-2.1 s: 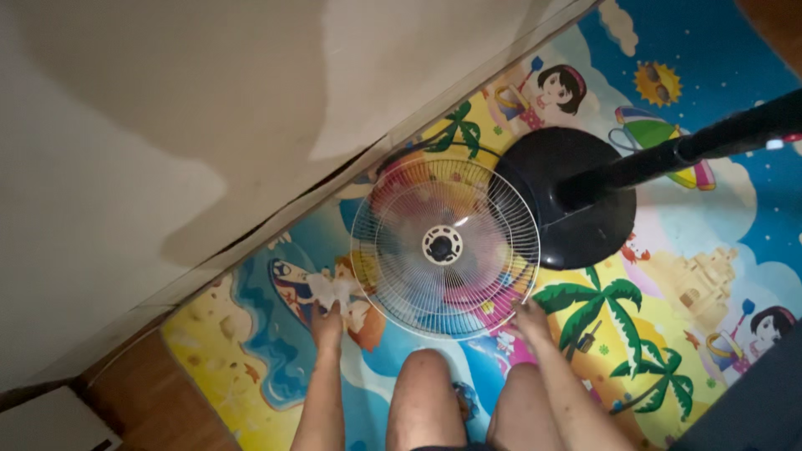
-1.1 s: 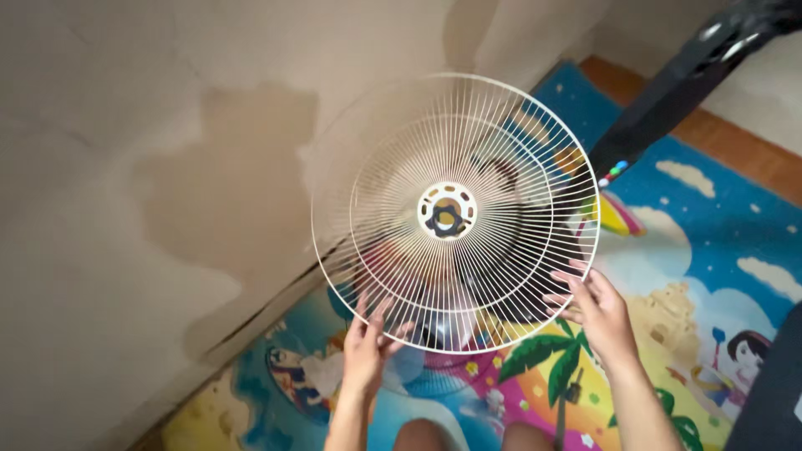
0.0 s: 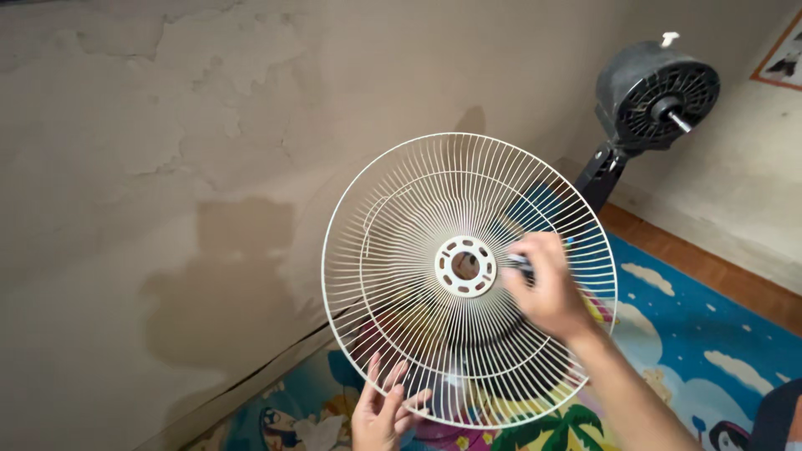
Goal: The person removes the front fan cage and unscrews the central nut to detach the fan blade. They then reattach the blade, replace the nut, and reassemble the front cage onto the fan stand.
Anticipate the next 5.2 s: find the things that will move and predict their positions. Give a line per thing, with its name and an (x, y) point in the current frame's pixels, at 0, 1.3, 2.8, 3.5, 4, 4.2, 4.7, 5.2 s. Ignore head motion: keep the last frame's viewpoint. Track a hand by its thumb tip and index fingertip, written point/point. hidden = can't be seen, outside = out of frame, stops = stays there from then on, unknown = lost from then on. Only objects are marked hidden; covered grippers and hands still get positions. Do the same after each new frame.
white wire fan cage: (467, 273) (685, 133) (692, 164) (668, 155) (675, 153) (673, 156) (708, 150) (716, 181)
black plastic lock nut: (519, 263) (706, 337) hidden hidden hidden hidden (602, 378) hidden
black fan stand with motor: (591, 194) (591, 194) (591, 194) (591, 194) (591, 194) (591, 194) (591, 194) (592, 267)
left hand: (397, 386)/(375, 356) (491, 120)/(497, 107) (490, 148)/(509, 139) (478, 159)/(489, 145) (493, 161)/(498, 144) (492, 160)/(498, 144) (501, 178)/(491, 153) (528, 263)/(509, 229)
right hand: (510, 271)/(514, 253) outside outside outside outside outside (629, 337)/(608, 328) (559, 295)/(583, 289)

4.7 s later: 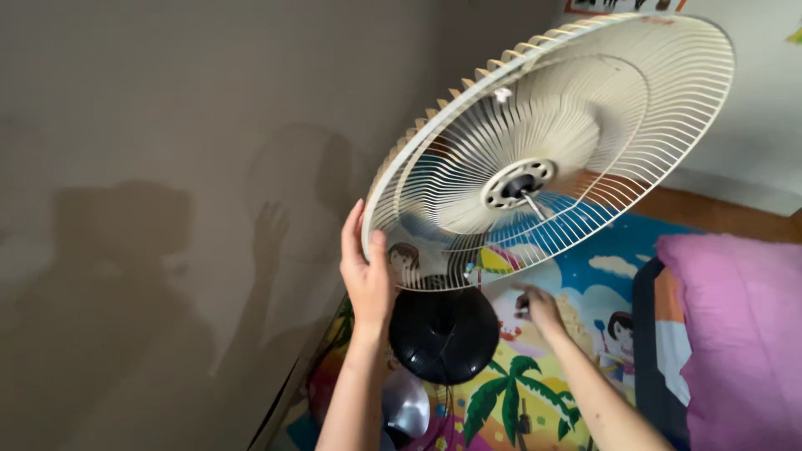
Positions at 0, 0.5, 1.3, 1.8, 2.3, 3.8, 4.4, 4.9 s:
white wire fan cage: (533, 165) (550, 166) (465, 160) (497, 141) (488, 126) (501, 114) (502, 116) (495, 116)
black plastic lock nut: (523, 304) hidden hidden hidden hidden (521, 174) (602, 192) (621, 238)
black fan stand with motor: (459, 273) (475, 283) (486, 266) (476, 250) (463, 251) (493, 297) stops
left hand: (377, 231)/(361, 204) (429, 280)/(404, 248) (460, 257)/(456, 252) (454, 253)/(457, 248) (446, 245)/(451, 241) (449, 239)/(451, 234) stops
right hand: (529, 285)/(512, 282) (467, 270)/(485, 255) (459, 261)/(482, 240) (467, 256)/(481, 258) (459, 266)/(475, 250) (513, 181)/(525, 161) (576, 180)/(595, 147) (594, 242)/(615, 209)

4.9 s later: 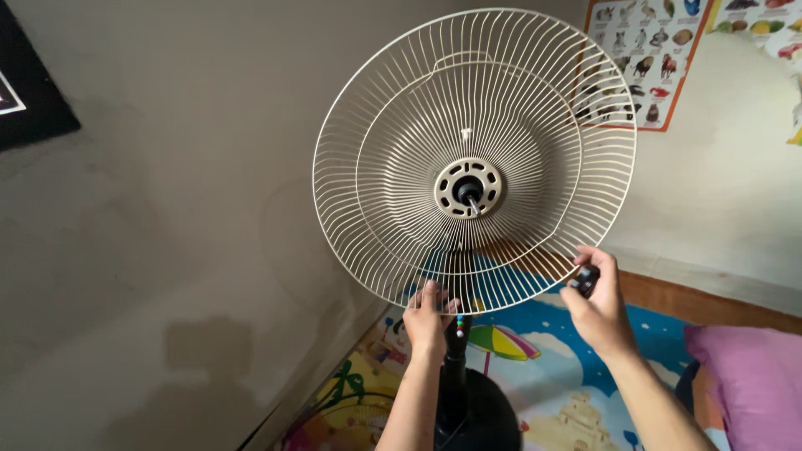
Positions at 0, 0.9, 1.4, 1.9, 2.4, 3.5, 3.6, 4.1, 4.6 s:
black plastic lock nut: (585, 279) (502, 219) (478, 199) stops
right hand: (558, 283)/(577, 249) (492, 236)/(515, 197) (468, 222)/(485, 185) (468, 216)/(470, 182) (454, 215)/(481, 178) (481, 213)/(474, 176) (472, 216)/(479, 175) (459, 242)/(482, 235) (487, 214)/(476, 179)

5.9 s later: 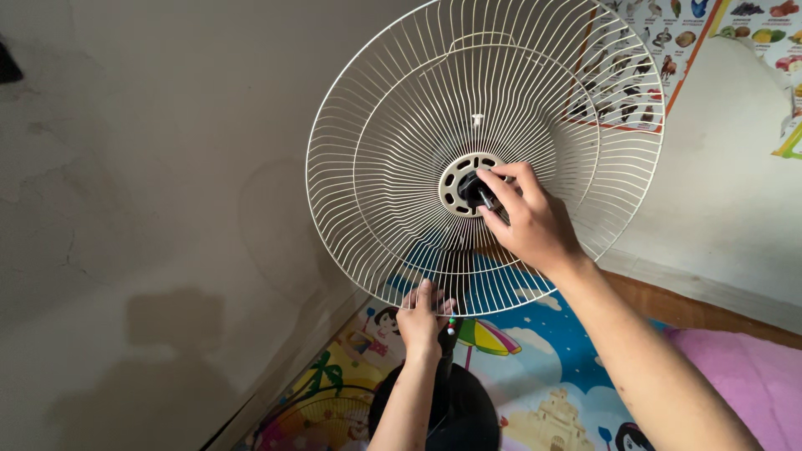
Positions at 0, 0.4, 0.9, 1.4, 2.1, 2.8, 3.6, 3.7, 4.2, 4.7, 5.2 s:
right hand: (481, 210)/(484, 173) (473, 246)/(483, 235) (475, 209)/(480, 171) (453, 213)/(492, 210) (491, 202)/(470, 172) (446, 221)/(468, 161) (445, 219)/(479, 167) (444, 231)/(467, 186) (448, 225)/(472, 174) (478, 198)/(445, 194) (468, 208)/(463, 181)

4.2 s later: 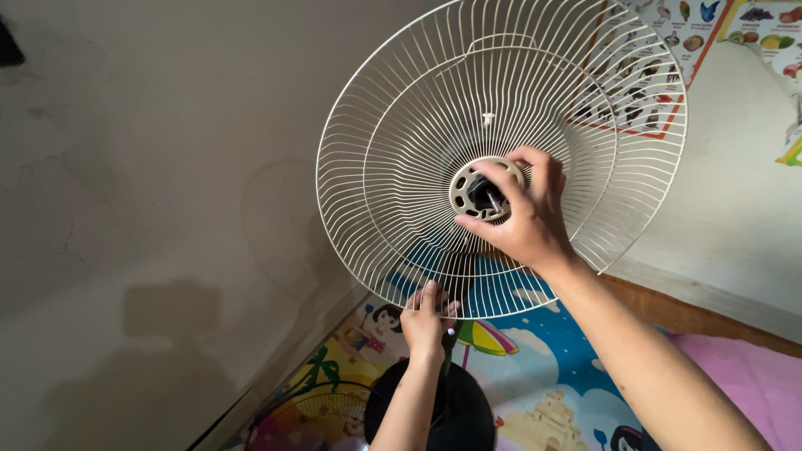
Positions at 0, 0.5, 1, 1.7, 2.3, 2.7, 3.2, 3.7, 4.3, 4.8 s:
white wire fan cage: (496, 167) (496, 166) (498, 163) (497, 164) (506, 185) (432, 264) (324, 433) outside outside outside
black plastic lock nut: (487, 193) (492, 188) (486, 187) (488, 188) (718, 261) (574, 321) hidden hidden outside outside
left hand: (430, 283)/(436, 286) (431, 285)/(437, 287) (433, 282)/(437, 286) (432, 282)/(437, 285) (429, 304)/(438, 305) (346, 388)/(340, 369) outside outside outside (377, 338)/(379, 312)
right hand: (456, 226)/(483, 175) (487, 199)/(455, 195) (476, 208)/(473, 181) (480, 224)/(470, 216) (682, 236)/(700, 216) (576, 296)/(558, 289) (414, 434)/(414, 430) outside outside (473, 352)/(483, 335)

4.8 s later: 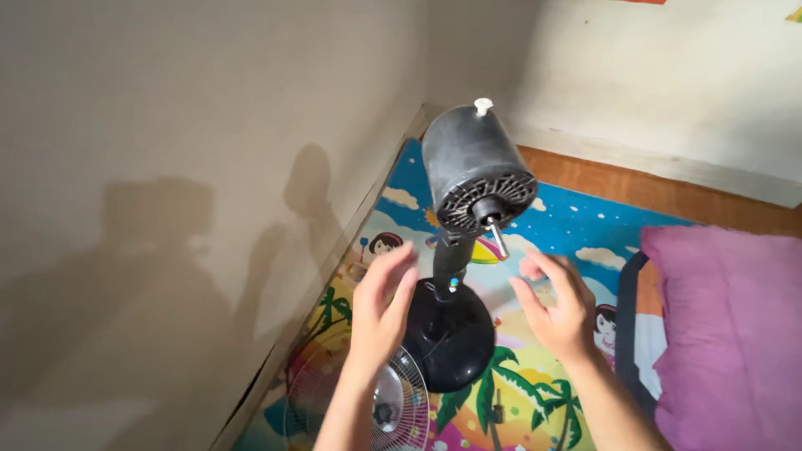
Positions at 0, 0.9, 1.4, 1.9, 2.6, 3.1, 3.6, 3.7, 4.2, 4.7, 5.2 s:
black fan stand with motor: (450, 269) (450, 264) (449, 267) (455, 268) (460, 269) (460, 269) (460, 269) (460, 269) (460, 269) (448, 261) (450, 253)
small screwdriver: (497, 411) (497, 411) (497, 411) (497, 411) (497, 411) (504, 374) (602, 293) (608, 288) (529, 279) (537, 203) (528, 185)
left hand: (411, 280)/(408, 252) (447, 194)/(441, 188) (449, 198)/(440, 188) (462, 197)/(453, 179) (420, 344)/(421, 343) (460, 390)/(460, 388) (591, 308)/(591, 290) (599, 297)/(598, 276) (517, 258)/(529, 254) (438, 167)/(419, 135) (460, 178)/(412, 97)
right hand: (520, 279)/(531, 260) (496, 238)/(515, 235) (488, 233)/(511, 230) (558, 171)/(561, 152) (515, 391)/(517, 390) (500, 369)/(499, 371) (611, 314)/(607, 293) (616, 308)/(612, 283) (540, 300)/(539, 275) (536, 217)/(551, 190) (524, 199)/(533, 173)

